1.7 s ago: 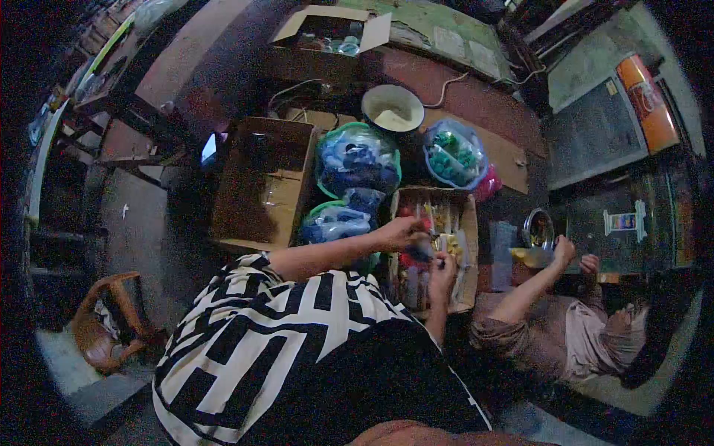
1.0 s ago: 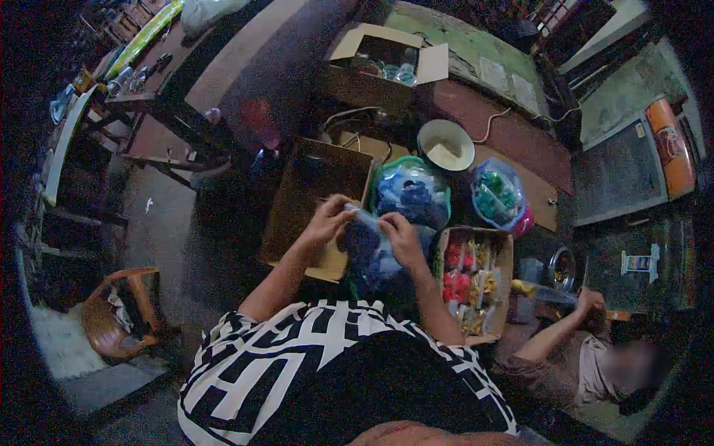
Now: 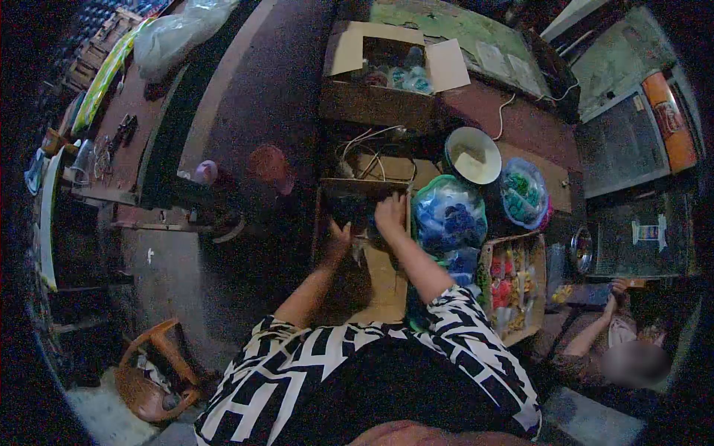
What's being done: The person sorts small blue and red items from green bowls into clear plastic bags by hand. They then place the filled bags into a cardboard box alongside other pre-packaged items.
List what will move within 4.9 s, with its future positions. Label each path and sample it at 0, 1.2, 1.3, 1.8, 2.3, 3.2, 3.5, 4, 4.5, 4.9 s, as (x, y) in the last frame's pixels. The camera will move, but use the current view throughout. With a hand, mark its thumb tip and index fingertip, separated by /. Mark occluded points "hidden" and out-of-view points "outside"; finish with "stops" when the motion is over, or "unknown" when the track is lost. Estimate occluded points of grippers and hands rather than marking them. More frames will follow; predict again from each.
clear bag of blue items: (361, 216) (354, 225) (357, 227) (366, 222) (376, 223) stops
clear bag of blue items: (456, 292) (456, 292) (456, 292) (456, 292) (456, 292) (486, 318) (511, 317) (513, 300) (543, 299) (511, 312)
left hand: (351, 218)/(328, 211) (349, 212)/(340, 206) (349, 211)/(338, 203) (352, 207)/(336, 208) (411, 269)/(414, 253) (490, 322)/(498, 287) (500, 321)/(507, 295) (504, 312)/(504, 305) (543, 291)/(542, 285) (499, 325)/(504, 318)
right hand: (380, 203)/(384, 205) (368, 215)/(374, 202) (372, 224)/(383, 211) (371, 235)/(387, 215) (463, 272)/(468, 260) (499, 327)/(501, 310) (532, 325)/(541, 317) (526, 298)/(529, 287) (561, 298)/(572, 282) (517, 324)/(517, 318)

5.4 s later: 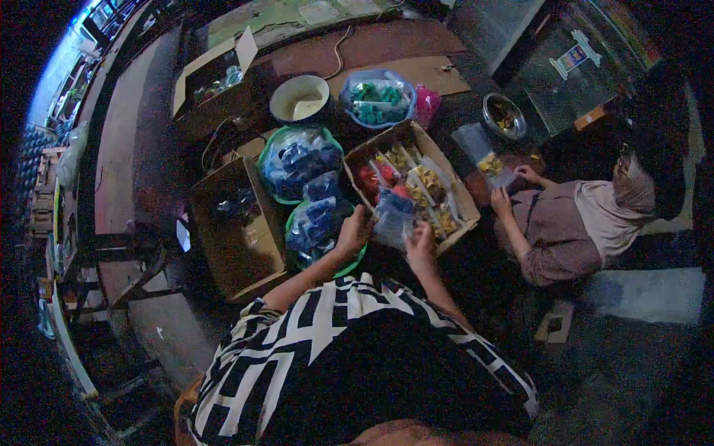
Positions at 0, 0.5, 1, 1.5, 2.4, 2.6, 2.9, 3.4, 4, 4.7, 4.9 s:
clear bag of blue items: (394, 217) (393, 213) (395, 212) (394, 210) (325, 240) (302, 264) (262, 274) (229, 223) (226, 202) stops
left hand: (374, 217)/(366, 213) (372, 238)/(377, 225) (375, 217)/(372, 209) (373, 221)/(376, 204) (299, 221)/(304, 223) (276, 258)/(281, 254) (237, 270)/(245, 270) (199, 230)/(203, 230) (199, 236)/(193, 229) (229, 207)/(215, 192) (226, 206)/(214, 191)
right hand: (404, 233)/(417, 221) (399, 244)/(391, 235) (408, 226)/(411, 226) (402, 231)/(406, 224) (335, 220)/(337, 221) (305, 243)/(305, 244) (258, 270)/(261, 259) (224, 212)/(225, 213) (216, 191)/(228, 188) (221, 190)/(233, 184) (230, 195)/(234, 190)

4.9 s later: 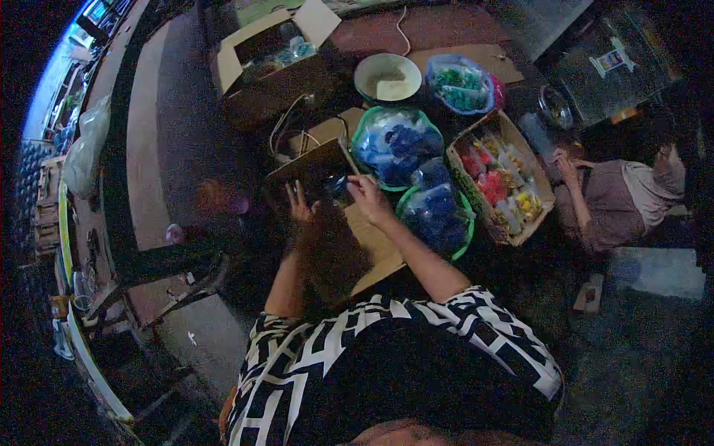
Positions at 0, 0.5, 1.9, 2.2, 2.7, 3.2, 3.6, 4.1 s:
clear bag of blue items: (433, 206) (430, 208) (387, 223) (335, 193) (331, 177) (326, 179) (329, 184) (334, 182)
left hand: (319, 196)/(299, 179) (393, 207)/(386, 190) (370, 209)/(370, 205) (308, 185)/(302, 186) (313, 167)/(308, 172) (301, 182)/(292, 174) (311, 186)/(298, 177) (387, 220)/(381, 209)
right hand: (349, 184)/(349, 178) (440, 185)/(452, 171) (397, 197)/(399, 200) (391, 192)/(387, 186) (341, 186)/(330, 169) (324, 187)/(314, 168) (319, 188)/(315, 163) (430, 193)/(431, 189)

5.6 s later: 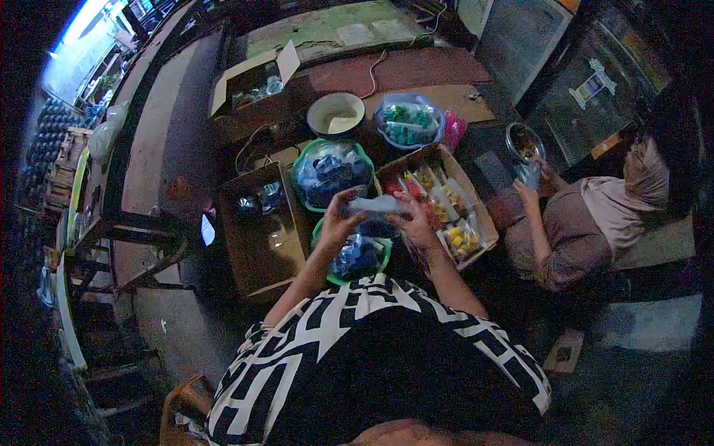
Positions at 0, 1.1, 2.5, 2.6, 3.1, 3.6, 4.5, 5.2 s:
clear bag of blue items: (376, 215) (376, 204) (358, 186) (361, 187) (354, 237) (353, 236) (350, 233) (330, 230)
left hand: (365, 212)/(354, 188) (367, 216)/(360, 193) (350, 201)/(342, 184) (346, 197)/(342, 185) (343, 265)/(343, 248) (339, 255)/(338, 250) (343, 249)/(338, 241) (311, 215)/(315, 219)
right hand: (388, 216)/(395, 194) (397, 194)/(399, 181) (390, 176)/(398, 151) (384, 193)/(388, 171) (371, 257)/(372, 229) (375, 251)/(374, 248) (370, 245)/(371, 240) (338, 202)/(339, 201)

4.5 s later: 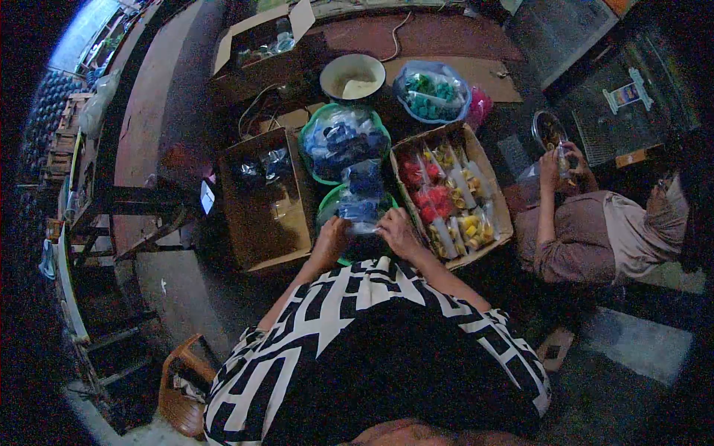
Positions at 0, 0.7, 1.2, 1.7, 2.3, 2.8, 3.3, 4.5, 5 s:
clear bag of blue items: (360, 214) (340, 211) (269, 220) (257, 205) stops
clear bag of blue items: (363, 176) (363, 176) (363, 176) (363, 176) (363, 176) (361, 173) (342, 191) (356, 222) (354, 218)
left hand: (351, 231)/(346, 222) (319, 192)/(323, 195) (244, 200)/(251, 203) (223, 222)/(218, 214) (224, 223)/(225, 213) (248, 219)/(247, 207) (328, 196)/(326, 192) (351, 244)/(345, 236) (345, 225)/(342, 230)
right hand: (380, 228)/(382, 223) (349, 180)/(351, 179) (263, 206)/(273, 197) (257, 190)/(264, 192) (260, 195)/(272, 182) (359, 173)/(386, 161) (350, 204)/(362, 183) (374, 236)/(375, 229) (370, 233)/(372, 225)

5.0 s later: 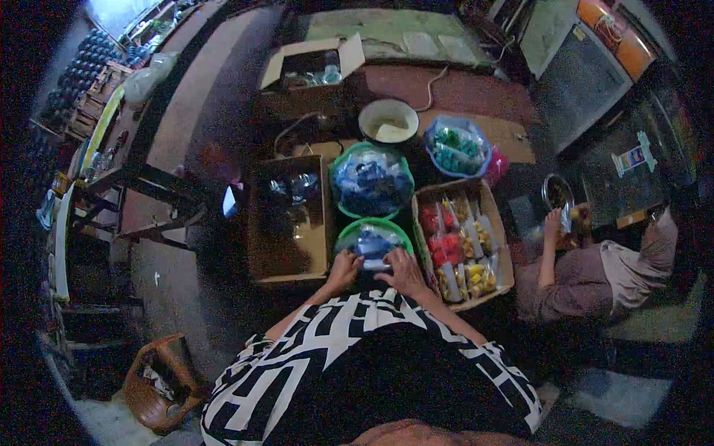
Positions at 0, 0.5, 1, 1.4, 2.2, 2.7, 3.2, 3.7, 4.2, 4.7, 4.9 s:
clear bag of blue items: (373, 250) (348, 244) (293, 243) (313, 219) (302, 216) (302, 216) hidden hidden hidden hidden hidden
clear bag of blue items: hidden hidden (372, 249) (372, 249) (376, 265) (348, 243) (291, 216) (312, 213) (307, 216) stops
left hand: (362, 256)/(357, 261) (343, 234)/(338, 219) (285, 226)/(288, 228) (303, 205)/(303, 209) (311, 223)/(306, 216) (335, 229)/(336, 223) (276, 198)/(279, 205) (299, 198)/(304, 205) (296, 208)/(287, 202) (329, 244)/(329, 236) (330, 242)/(329, 234)
right hand: (386, 266)/(389, 259) (365, 230)/(368, 226) (317, 231)/(323, 219) (352, 251)/(357, 242) (393, 253)/(401, 248) (367, 228)/(370, 227) (351, 230)/(354, 218) (381, 283)/(384, 276) (396, 269)/(400, 261) (384, 240)/(393, 236) (381, 240)/(389, 234)

